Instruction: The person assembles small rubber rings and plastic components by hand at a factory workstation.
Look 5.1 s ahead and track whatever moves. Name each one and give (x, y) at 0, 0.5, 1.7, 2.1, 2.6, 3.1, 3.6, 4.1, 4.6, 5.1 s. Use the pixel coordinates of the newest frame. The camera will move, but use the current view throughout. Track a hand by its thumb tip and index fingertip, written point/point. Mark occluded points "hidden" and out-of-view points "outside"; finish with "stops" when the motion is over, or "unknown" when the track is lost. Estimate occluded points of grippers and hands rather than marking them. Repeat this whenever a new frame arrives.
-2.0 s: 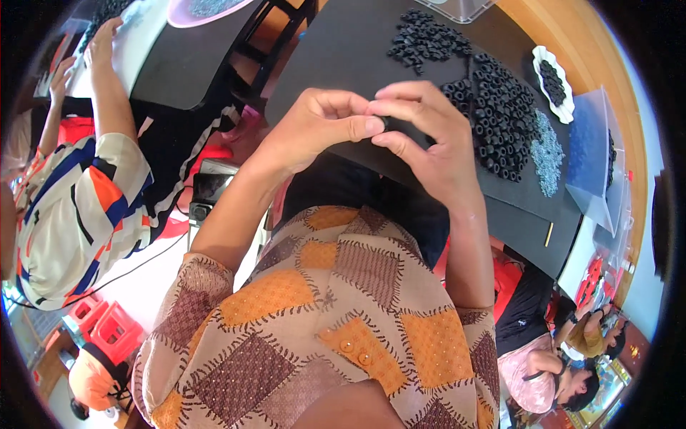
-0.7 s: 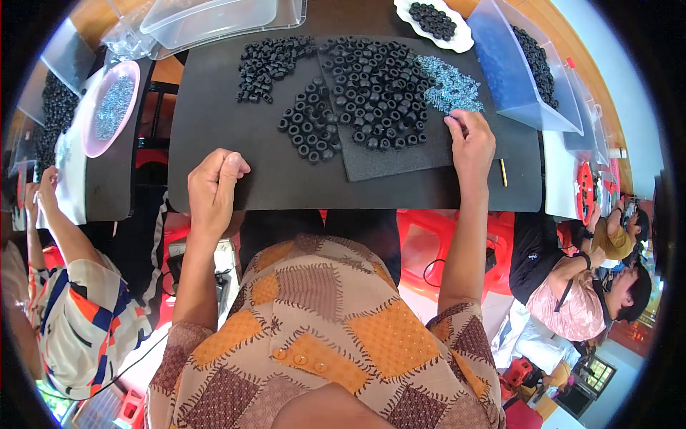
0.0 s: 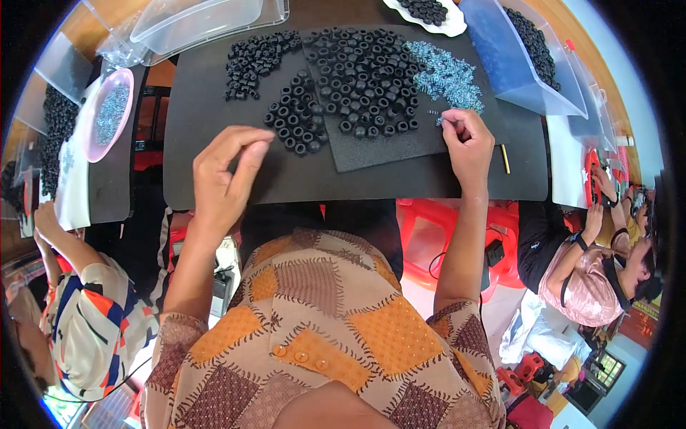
tiny blue spring: (439, 120) (441, 112) (446, 109) (452, 106) (454, 111) (457, 110) (460, 112) (457, 106) (430, 100) (439, 123)
left hand: (263, 144)/(267, 137) (432, 124)/(439, 101) (431, 104)/(436, 95) (444, 107)/(450, 91) (449, 111)/(449, 105) (453, 113)/(451, 106) (455, 112)/(449, 104) (445, 95)/(441, 85) (352, 68)/(350, 68) (267, 129)/(262, 114)
right hand: (446, 121)/(448, 113) (443, 118)/(445, 111) (451, 115)/(453, 108) (456, 113)/(458, 106) (454, 115)/(459, 108) (455, 116)/(461, 110) (460, 117)/(465, 112) (455, 111)/(461, 101) (428, 108)/(434, 102) (441, 128)/(443, 123)

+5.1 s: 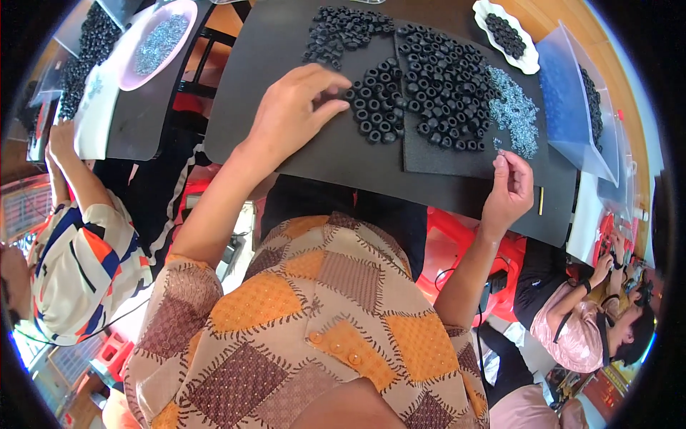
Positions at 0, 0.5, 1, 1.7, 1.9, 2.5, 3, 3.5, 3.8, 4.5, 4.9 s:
black rubber ring: (348, 94) (335, 115) (319, 122) (317, 126) (321, 123) (309, 109) (301, 104) (326, 119) (335, 136) (339, 147) (340, 144)
small black plastic plug: hidden hidden hidden hidden hidden hidden hidden (351, 119) (352, 135) (349, 146) (347, 147)
tiny blue spring: (499, 152) (436, 143) (349, 124) (316, 129) (319, 123) (312, 109) (303, 103) (330, 119) (338, 136) hidden hidden
left hand: (343, 105)/(343, 88) (324, 124)/(336, 105) (300, 123)/(321, 104) (309, 134)/(311, 116) (314, 132)/(316, 115) (299, 116)/(307, 98) (286, 110)/(298, 93) (315, 126)/(326, 106) (321, 142)/(333, 123) (325, 150)/(338, 132) (329, 148)/(340, 130)
right hand: (500, 158)/(503, 155) (442, 150)/(446, 146) (355, 127)/(357, 119) (326, 132)/(321, 124) (324, 129)/(325, 118) (367, 70)/(367, 57) (349, 65)/(351, 55) (352, 126)/(354, 111) (356, 144)/(355, 130) (356, 154)/(356, 147) (355, 150)/(353, 148)

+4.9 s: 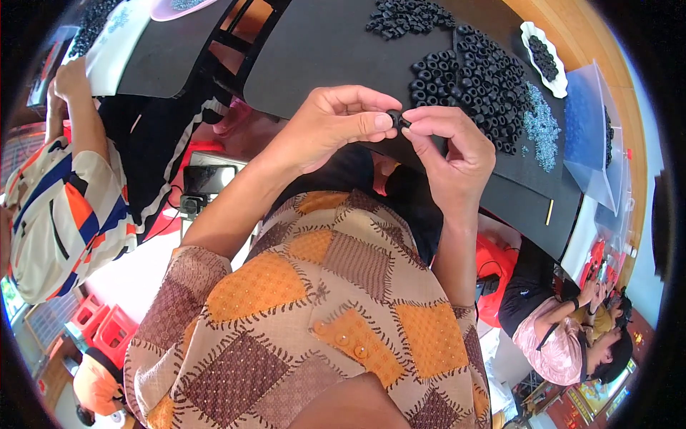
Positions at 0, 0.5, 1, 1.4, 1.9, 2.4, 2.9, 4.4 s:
black rubber ring: (394, 119) (392, 122) (381, 119) (354, 111) (337, 106) (346, 103) (350, 104) (401, 112)
small black plastic plug: (405, 123) (404, 123) (390, 123) (362, 114) hidden hidden hidden hidden
left hand: (384, 120)/(395, 105) (385, 127)/(394, 112) (373, 123)/(379, 107) (348, 118)/(355, 102) (337, 109)/(333, 84) (348, 111)/(344, 94) (351, 111)/(347, 97) (387, 104)/(393, 113)
right hand: (411, 129)/(415, 126) (406, 130)/(412, 123) (392, 130)/(398, 123) (364, 122)/(369, 109) (350, 111)/(351, 92) (356, 102)/(356, 101) (335, 15)/(350, 35) (397, 121)/(407, 100)

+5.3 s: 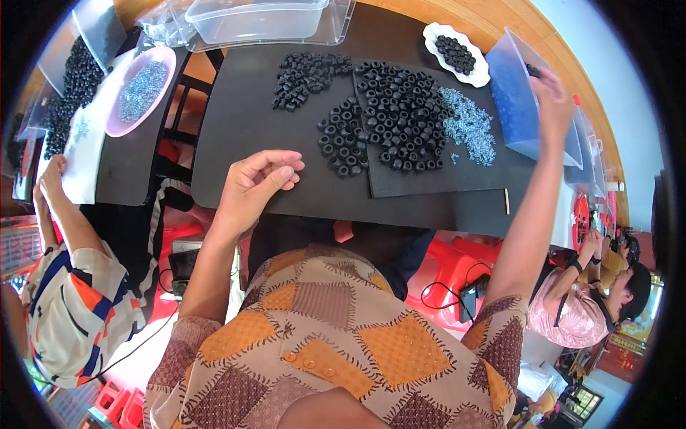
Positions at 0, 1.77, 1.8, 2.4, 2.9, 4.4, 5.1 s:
black rubber ring: hidden (284, 160) (285, 160) (298, 164) (302, 172) (271, 168) (280, 170)
tiny blue spring: hidden (453, 154) (454, 155) (369, 172) (304, 176) (274, 168) hidden
left hand: (289, 169)/(297, 158) (273, 164)/(283, 147) (274, 164)/(284, 148) (285, 174)/(294, 152) (293, 183)/(299, 162) (259, 179)/(265, 155) (274, 180)/(273, 159)
right hand: (525, 79)/(534, 67) (458, 160)/(461, 156) (457, 159)/(460, 154) (378, 173)/(376, 165) (310, 178)/(312, 170) (294, 180)/(289, 167) (296, 178)/(292, 169)

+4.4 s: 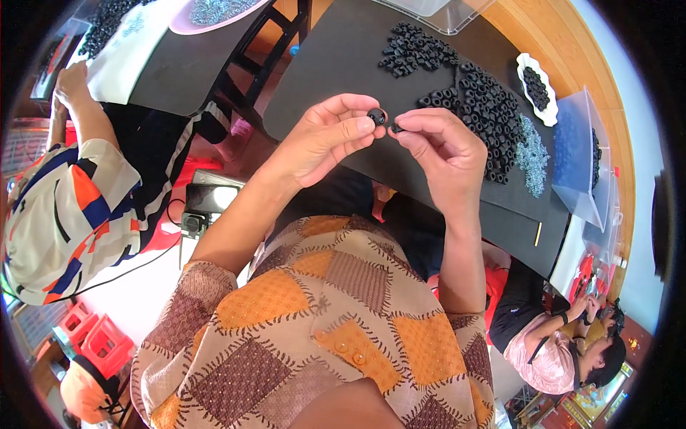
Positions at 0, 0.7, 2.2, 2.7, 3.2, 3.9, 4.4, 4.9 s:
black rubber ring: (376, 117) (386, 122) (370, 124) (369, 123) (364, 124) (350, 120) (328, 118) (343, 124)
small black plastic plug: (397, 128) (399, 126) (382, 128) (381, 126) (373, 126) (360, 125) hidden hidden
left hand: (361, 123)/(373, 102) (377, 130)/(381, 110) (361, 130)/(367, 114) (362, 130)/(366, 114) (357, 132)/(362, 114) (345, 128)/(351, 109) (323, 126)/(329, 110) (341, 128)/(342, 105)
right hand: (400, 137)/(404, 123) (402, 136)/(407, 126) (384, 138)/(387, 125) (384, 135)/(389, 122) (383, 135)/(385, 126) (361, 133)/(369, 122) (335, 128)/(340, 114) (348, 129)/(349, 115)

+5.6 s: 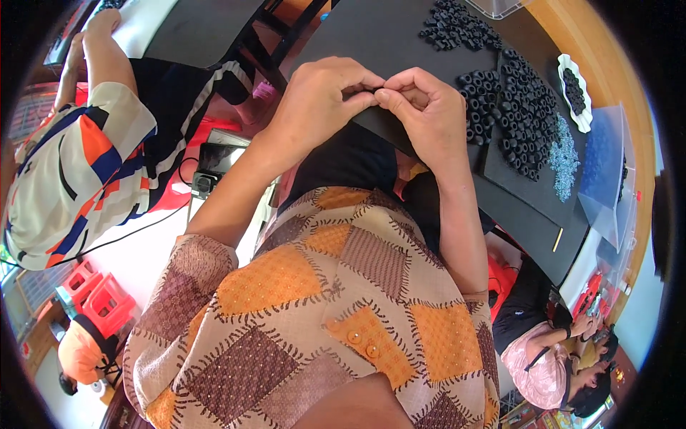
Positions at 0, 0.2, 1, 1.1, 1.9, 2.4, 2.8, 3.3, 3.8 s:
black rubber ring: (376, 92) (381, 91) (391, 83) (390, 84) (394, 89) (394, 86) (391, 92) stops
small black plastic plug: hidden hidden hidden hidden (407, 92) (423, 89) (410, 100) (409, 96) (405, 100)
left hand: (375, 98)/(376, 82) (381, 97)/(380, 82) (387, 93)/(390, 79) (386, 95)/(390, 80) (380, 94)/(393, 87) stops
right hand: (382, 93)/(386, 91) (387, 92)/(390, 89) (400, 96)/(398, 74) (399, 97)/(400, 78) (409, 102)/(411, 88) (420, 97)/(424, 81) (411, 107)/(417, 93) (413, 104)/(419, 95) (412, 107)/(415, 99)

